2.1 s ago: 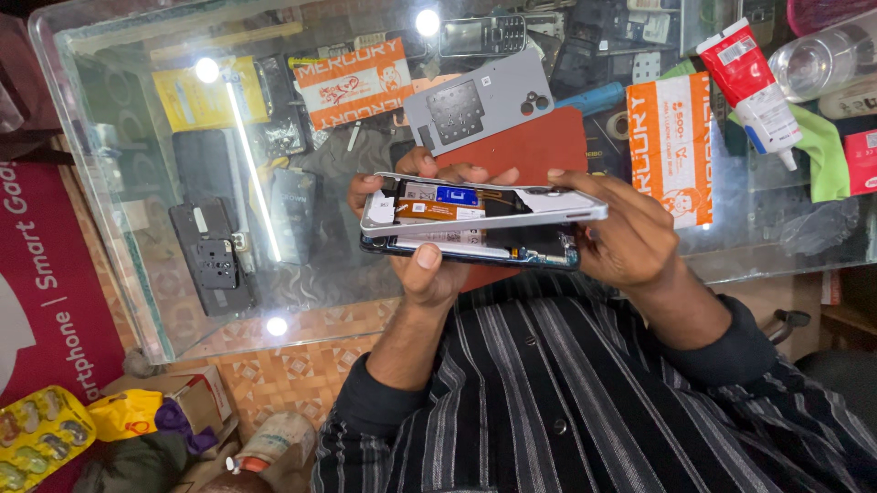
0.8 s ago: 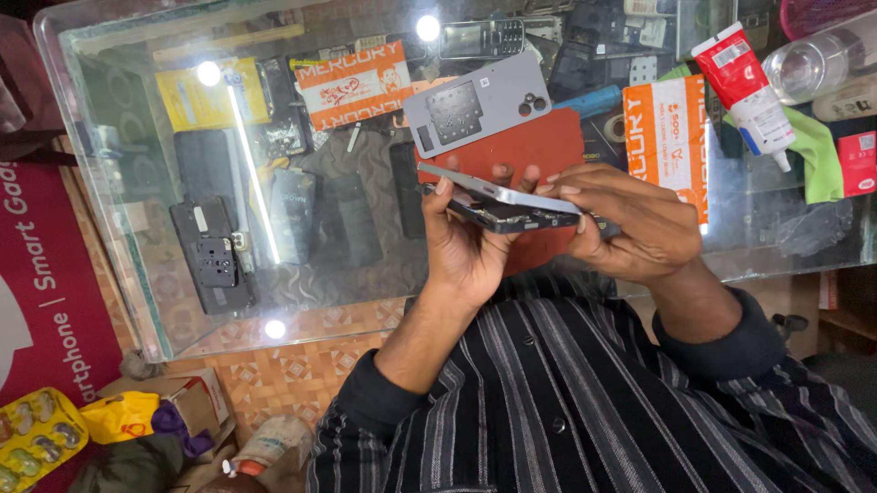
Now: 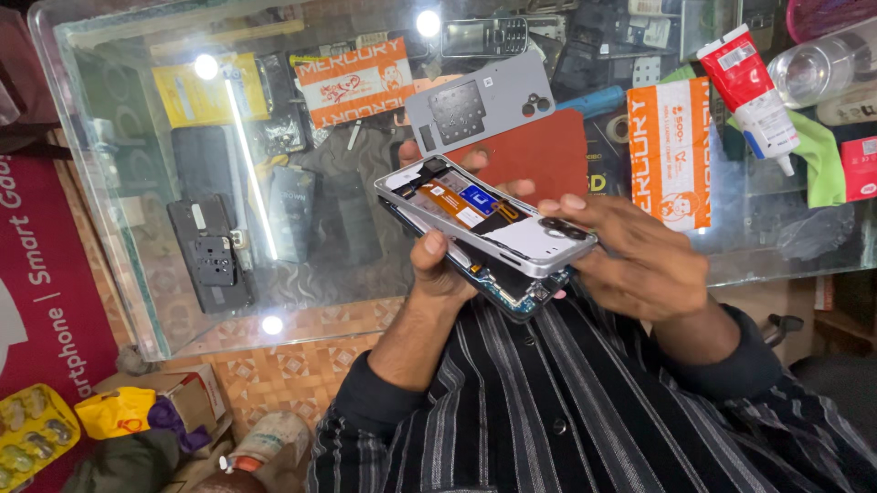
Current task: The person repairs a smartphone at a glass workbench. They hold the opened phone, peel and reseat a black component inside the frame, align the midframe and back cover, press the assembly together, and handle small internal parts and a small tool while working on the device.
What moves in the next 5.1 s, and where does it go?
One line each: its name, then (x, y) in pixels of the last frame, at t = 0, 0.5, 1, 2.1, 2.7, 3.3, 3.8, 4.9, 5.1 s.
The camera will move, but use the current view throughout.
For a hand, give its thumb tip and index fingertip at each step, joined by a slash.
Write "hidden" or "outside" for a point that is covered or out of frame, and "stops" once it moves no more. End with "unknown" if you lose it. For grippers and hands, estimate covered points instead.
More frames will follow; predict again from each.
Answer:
opened smartphone with silver midframe: (484, 230) (480, 239) (477, 237) (486, 237) (488, 239) (478, 232) (432, 197) (509, 201) (502, 198)
left hand: (439, 238)/(419, 145) (434, 241)/(421, 144) (435, 239)/(422, 140) (459, 246)/(431, 138) (474, 254)/(432, 144) (461, 242)/(418, 144) (379, 194)/(381, 141) (454, 219)/(449, 181) (447, 212)/(442, 179)
right hand: (569, 246)/(574, 242) (571, 284)/(581, 267) (575, 287)/(569, 265) (579, 261)/(567, 256) (577, 273)/(575, 270) (583, 244)/(564, 242) (633, 175)/(621, 169) (557, 198)/(553, 164) (544, 254)/(556, 155)

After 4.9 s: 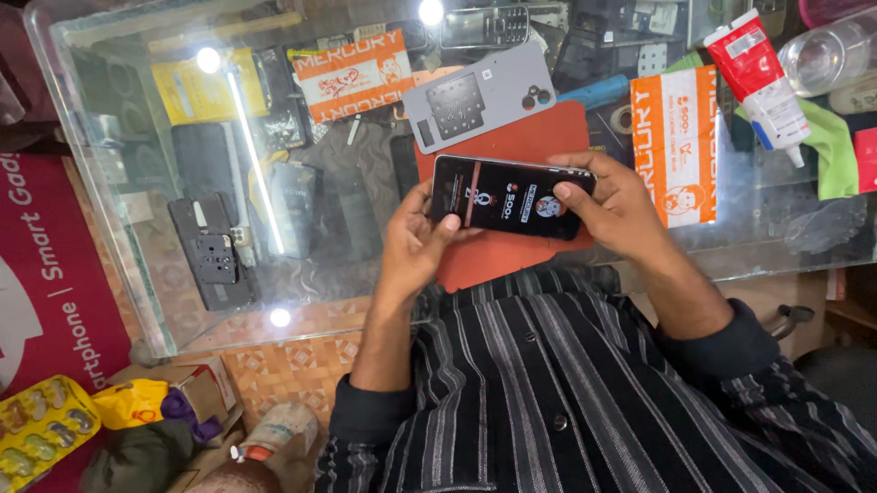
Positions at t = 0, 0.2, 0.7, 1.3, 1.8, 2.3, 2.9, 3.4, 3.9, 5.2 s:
opened smartphone with silver midframe: (510, 197) (503, 194) (508, 197) (501, 213) (500, 211) (550, 206) (491, 191) (492, 189) (533, 196) (504, 253)
left hand: (455, 216)/(449, 178) (448, 209)/(443, 175) (449, 215)/(448, 181) (461, 231)/(443, 172) (455, 233)/(439, 172) (528, 267)/(486, 187) (420, 176)/(491, 120) (426, 171)/(485, 109) (530, 234)/(546, 168) (500, 200)/(552, 245)
right hand: (559, 193)/(554, 158) (545, 250)/(557, 150) (548, 249)/(567, 147) (550, 259)/(553, 171) (556, 258)/(572, 170) (585, 201)/(589, 159) (497, 269)/(538, 176) (494, 266)/(512, 182) (539, 231)/(585, 155) (550, 250)/(538, 225)

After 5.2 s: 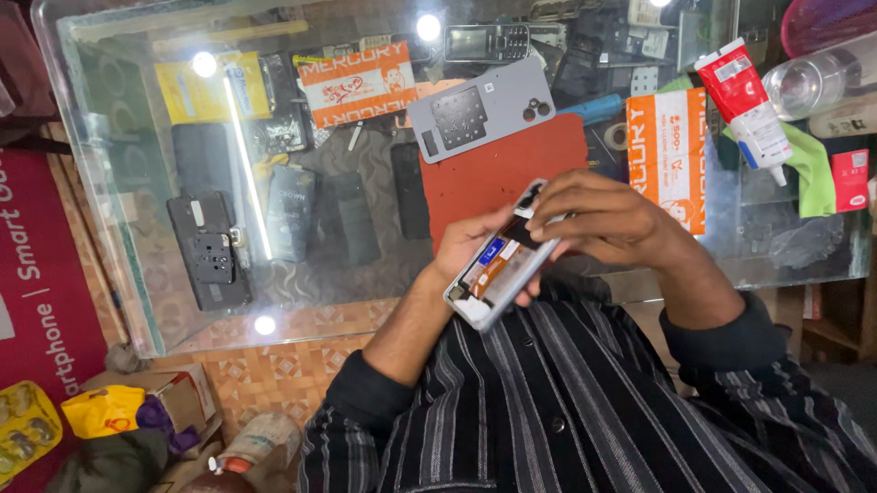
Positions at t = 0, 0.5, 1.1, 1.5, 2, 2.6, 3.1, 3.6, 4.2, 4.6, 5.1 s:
opened smartphone with silver midframe: (503, 256) (505, 218) (503, 222) (542, 242) (534, 228) (519, 226) (522, 215) (517, 222) (518, 223) (537, 230) (505, 228)
left hand: (499, 206)/(549, 250) (492, 229)/(497, 207) (466, 242)/(469, 214) (497, 269)/(528, 230) (499, 254)/(505, 220) (460, 241)/(473, 217) (463, 238)/(466, 209) (459, 240)/(472, 219) (471, 239)/(485, 213) (497, 248)/(508, 218) (499, 208)/(482, 189)
right hand: (548, 254)/(537, 229) (544, 213)/(541, 194) (552, 215)/(554, 198) (559, 246)/(557, 234) (583, 229)/(585, 199) (562, 219)/(565, 212) (583, 206)/(579, 197) (569, 224)/(566, 206) (561, 222)/(556, 206) (569, 229)/(572, 215) (549, 245)/(562, 218)

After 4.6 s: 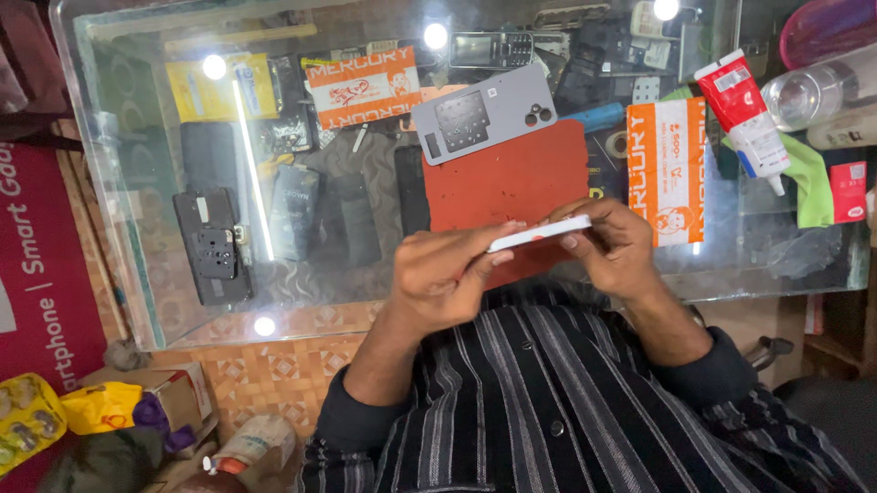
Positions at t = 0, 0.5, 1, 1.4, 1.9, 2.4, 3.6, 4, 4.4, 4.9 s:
opened smartphone with silver midframe: (537, 234) (506, 232) (499, 242) (497, 238) (503, 233) (504, 231) (504, 238) (526, 212) (508, 225) (478, 213)
left hand: (497, 250)/(509, 221) (500, 211)/(484, 192) (498, 206)/(479, 205) (503, 195)/(482, 199) (516, 177)/(501, 175) (520, 178)/(503, 177) (490, 219)/(490, 179) (494, 217)/(481, 162) (498, 240)/(472, 179) (451, 222)/(430, 175)
right hand: (569, 234)/(572, 220) (549, 249)/(562, 223) (535, 260)/(547, 227) (549, 262)/(548, 222) (561, 258)/(558, 210) (561, 259)/(561, 215) (532, 281)/(522, 235) (519, 258)/(566, 199) (509, 259)/(529, 219) (526, 230)/(515, 214)

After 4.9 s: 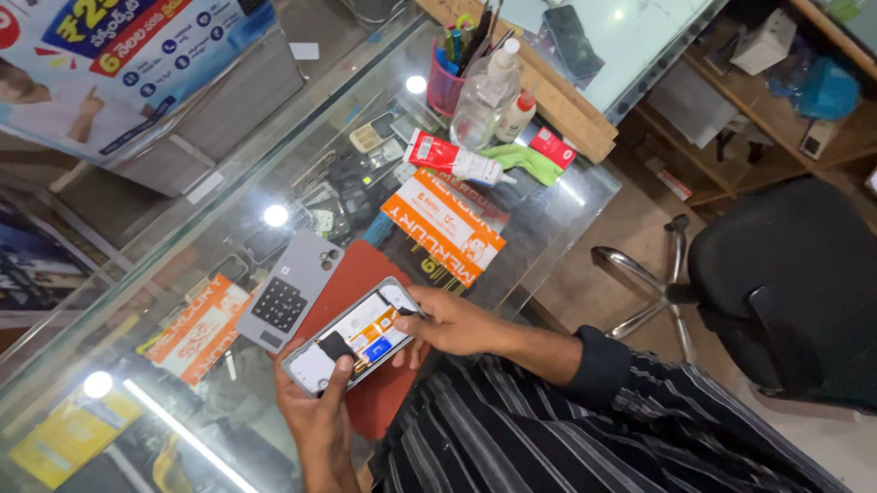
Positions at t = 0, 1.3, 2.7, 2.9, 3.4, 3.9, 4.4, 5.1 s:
opened smartphone with silver midframe: (354, 340) (419, 353) (394, 324) stops
red and white glue tube: (456, 159) (456, 159) (456, 159) (456, 159) (485, 143) (481, 152) (456, 186) (456, 186)
green cleaning cloth: (526, 162) (526, 162) (526, 162) (526, 162) (486, 158) (518, 140) (522, 159) (522, 159)
left hand: (346, 360)/(304, 340) (379, 368)/(377, 351) (336, 306)/(334, 311) (334, 305)/(330, 307) (334, 302)/(328, 304) (311, 319)/(305, 322) (298, 372)/(266, 381) (325, 349)/(306, 354)
right hand: (393, 323)/(383, 315) (455, 357)/(395, 315) (432, 247)/(425, 205) (516, 158)/(498, 162) (516, 146)/(512, 130) (512, 171)/(519, 153) (505, 165)/(520, 123) (444, 139)/(486, 77)

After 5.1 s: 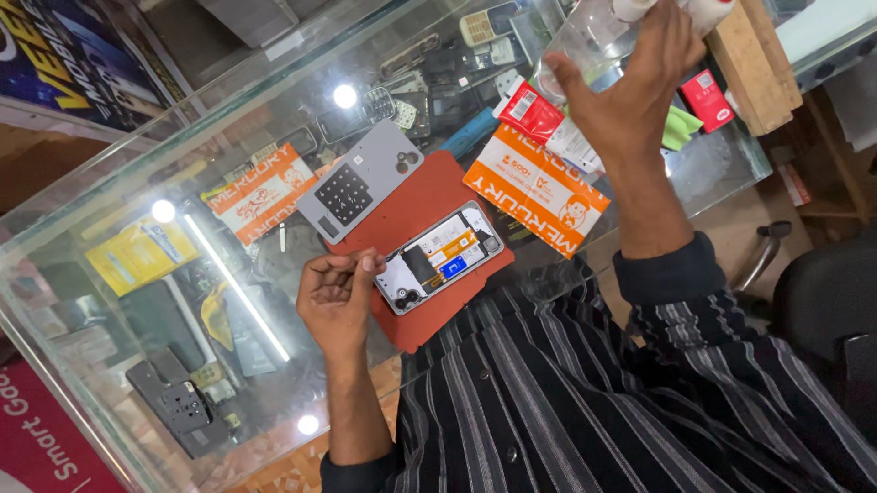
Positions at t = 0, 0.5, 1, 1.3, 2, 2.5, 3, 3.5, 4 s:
small orange screwdriver: hidden hidden hidden (480, 285) (479, 304) (440, 310) (436, 296) (430, 303) (433, 303)
left hand: (365, 260)/(346, 260) (383, 268)/(361, 264) (404, 277)/(377, 273) (404, 288)/(377, 289) (440, 313)/(406, 316) (427, 304)/(395, 304) (414, 313)/(397, 297) (416, 311)/(396, 303) (424, 305)/(398, 302)

